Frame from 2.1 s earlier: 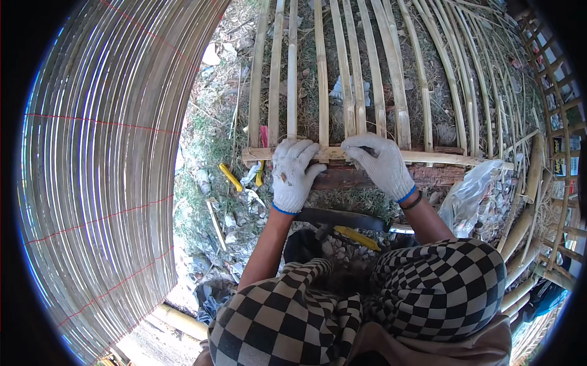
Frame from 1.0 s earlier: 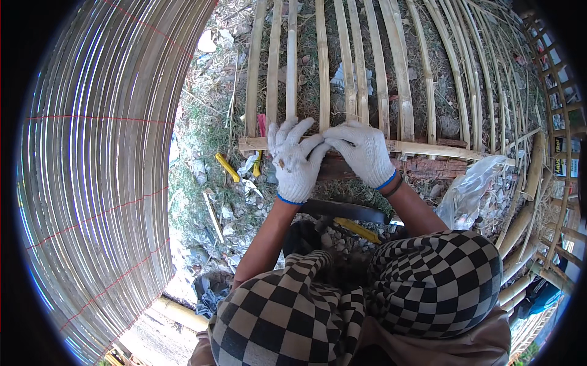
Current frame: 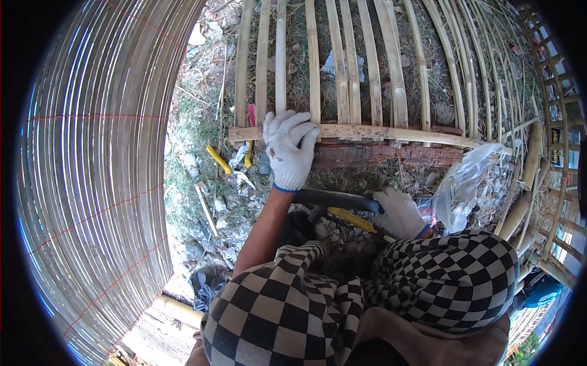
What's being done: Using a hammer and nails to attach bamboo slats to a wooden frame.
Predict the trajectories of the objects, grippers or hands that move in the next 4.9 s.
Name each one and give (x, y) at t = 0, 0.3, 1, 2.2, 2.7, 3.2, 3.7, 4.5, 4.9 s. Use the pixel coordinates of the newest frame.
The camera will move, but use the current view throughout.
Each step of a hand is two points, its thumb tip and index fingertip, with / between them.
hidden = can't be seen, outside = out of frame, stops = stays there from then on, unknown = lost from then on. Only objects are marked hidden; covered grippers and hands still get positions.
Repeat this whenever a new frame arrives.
yellow-handled hammer: (349, 218) (349, 218) (376, 209) (368, 140) (372, 97) (372, 99) (372, 97) (346, 134) (346, 129)
dark-bladed machete: (347, 200) (347, 200) (337, 186) (348, 190) stops
left hand: (315, 129)/(312, 126) (315, 129)/(311, 125) (315, 129)/(313, 125) (320, 128)/(317, 125) (327, 126)/(318, 120) (320, 124)/(318, 121) (305, 142)/(300, 119) (301, 139)/(296, 121) (297, 140)/(294, 122)
right hand: (375, 220)/(377, 200) (373, 220)/(380, 199) (400, 232)/(398, 219) (377, 166)/(379, 157) (382, 132)/(387, 132) (381, 127)/(387, 129) (383, 128)/(389, 132) (374, 162)/(376, 154) (371, 158)/(376, 152)

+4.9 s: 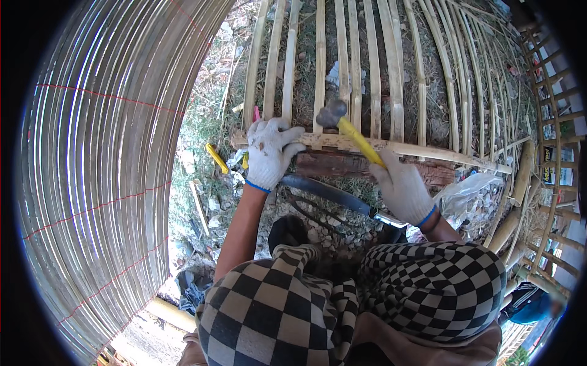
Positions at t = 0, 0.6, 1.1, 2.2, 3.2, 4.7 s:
yellow-handled hammer: (354, 137) (365, 155) (363, 140) (384, 167) (349, 183) (356, 208)
right hand: (374, 168)/(379, 162) (373, 176)/(380, 167) (378, 170)/(381, 165) (388, 194)/(389, 195) (361, 201)/(373, 198) (369, 100)/(383, 91)

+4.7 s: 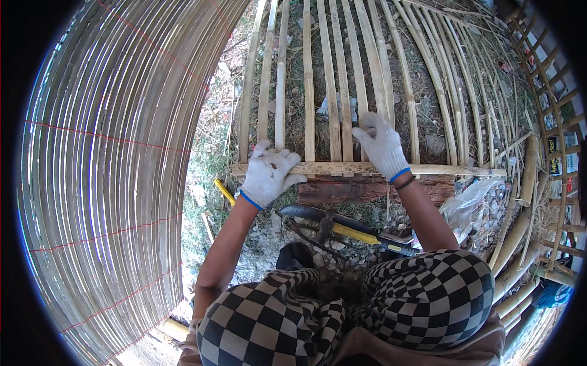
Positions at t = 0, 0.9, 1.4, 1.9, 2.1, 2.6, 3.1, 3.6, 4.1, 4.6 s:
bamboo slat frame with crosspiece: (321, 168) (318, 169) (304, 178) (304, 177) (302, 178) (303, 176) (308, 176) stops
loose bamboo slat: (342, 78) (337, 77) (323, 81) (314, 83) (310, 86) (313, 83) (313, 83) (315, 81) (316, 85) (328, 89)
left hand: (303, 179)/(294, 162) (306, 177)/(285, 169) (293, 189)/(271, 178) (291, 186)/(271, 177) (288, 190)/(271, 176) (295, 194)/(285, 171) (302, 189)/(296, 165) (312, 188)/(303, 163) stops
right hand: (354, 131)/(366, 120) (331, 96)/(340, 102) (317, 98)/(328, 104) (308, 116)/(325, 107) (320, 111)/(321, 91) (317, 144)/(308, 137) (312, 150)/(310, 136) (319, 143)/(321, 132) (317, 147)/(317, 131) (334, 145)/(330, 130)

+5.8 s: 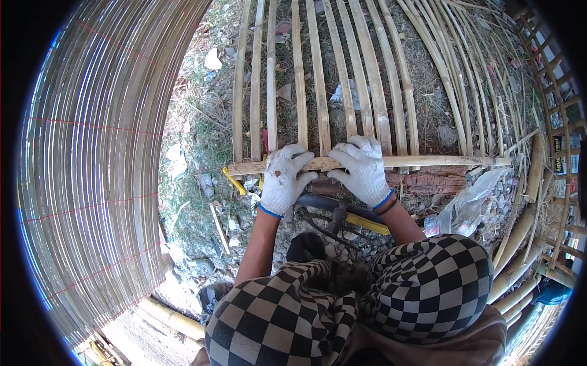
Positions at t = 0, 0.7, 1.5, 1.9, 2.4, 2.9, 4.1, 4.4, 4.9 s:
clear plastic bag of nails: (464, 203) (464, 203) (464, 203) (464, 203) (464, 203) (464, 203) (462, 216) (464, 218) (469, 217)
left hand: (312, 177)/(311, 154) (311, 177)/(309, 154) (319, 177)/(313, 151) (320, 176)/(313, 154) (317, 166)/(310, 144) (297, 172)/(289, 144) (372, 236)/(377, 225) stops
right hand: (333, 173)/(333, 153) (330, 174)/(331, 153) (349, 174)/(352, 152) (351, 175)/(352, 154) (348, 165)/(350, 144) (359, 176)/(368, 157) (455, 210)/(459, 209) (464, 215)/(468, 210) (448, 215)/(448, 215)

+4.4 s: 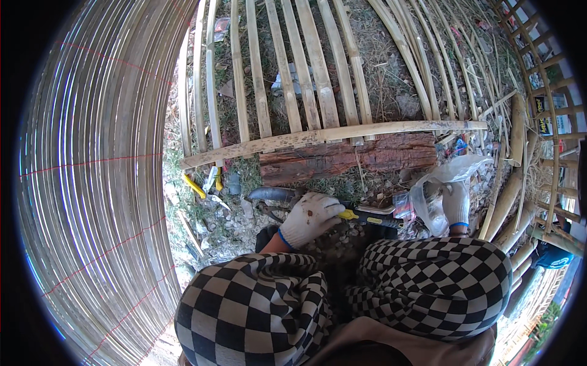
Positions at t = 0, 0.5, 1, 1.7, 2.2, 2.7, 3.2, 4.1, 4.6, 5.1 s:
yellow-handled hammer: (349, 215) (349, 215) (349, 215) (349, 215) (349, 215) (349, 215) (323, 210) (300, 154) (320, 137) (316, 143)
clear plastic bag of nails: (441, 190) (445, 189) (447, 188) (441, 201) (427, 203) stops
small metal nail: hidden hidden hidden hidden (329, 179) (263, 153) (270, 141) hidden hidden hidden
left hand: (337, 221)/(342, 209) (340, 220)/(345, 207) (339, 219)/(344, 207) (338, 217)/(343, 203) (305, 179)/(307, 167) (255, 155)/(255, 148) (265, 139)/(264, 136) (270, 144)/(266, 143) (273, 142)/(272, 138) (260, 152)/(253, 133)
right hand: (442, 186)/(447, 181) (423, 189)/(424, 188) (420, 194)/(424, 195) (456, 203)/(457, 204) (341, 186)/(338, 177) (316, 181)/(318, 168) (328, 219)/(332, 205) (314, 176)/(311, 157) (321, 169)/(323, 152) (326, 169)/(329, 157)

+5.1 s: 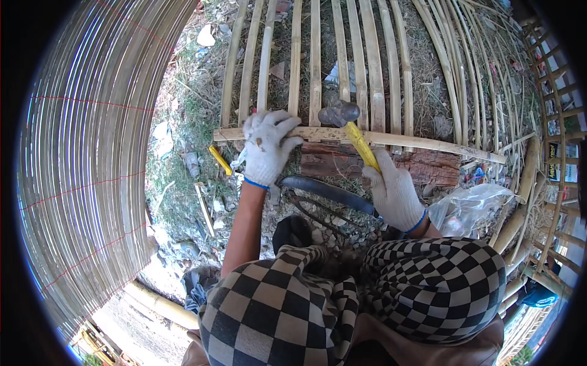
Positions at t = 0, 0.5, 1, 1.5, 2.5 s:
yellow-handled hammer: (359, 143) (352, 152) (352, 136) (395, 148) (380, 161)
right hand: (368, 169)/(370, 158) (355, 173)/(360, 162) (357, 159)/(363, 156) (371, 166)/(375, 158) (368, 168)/(375, 156)

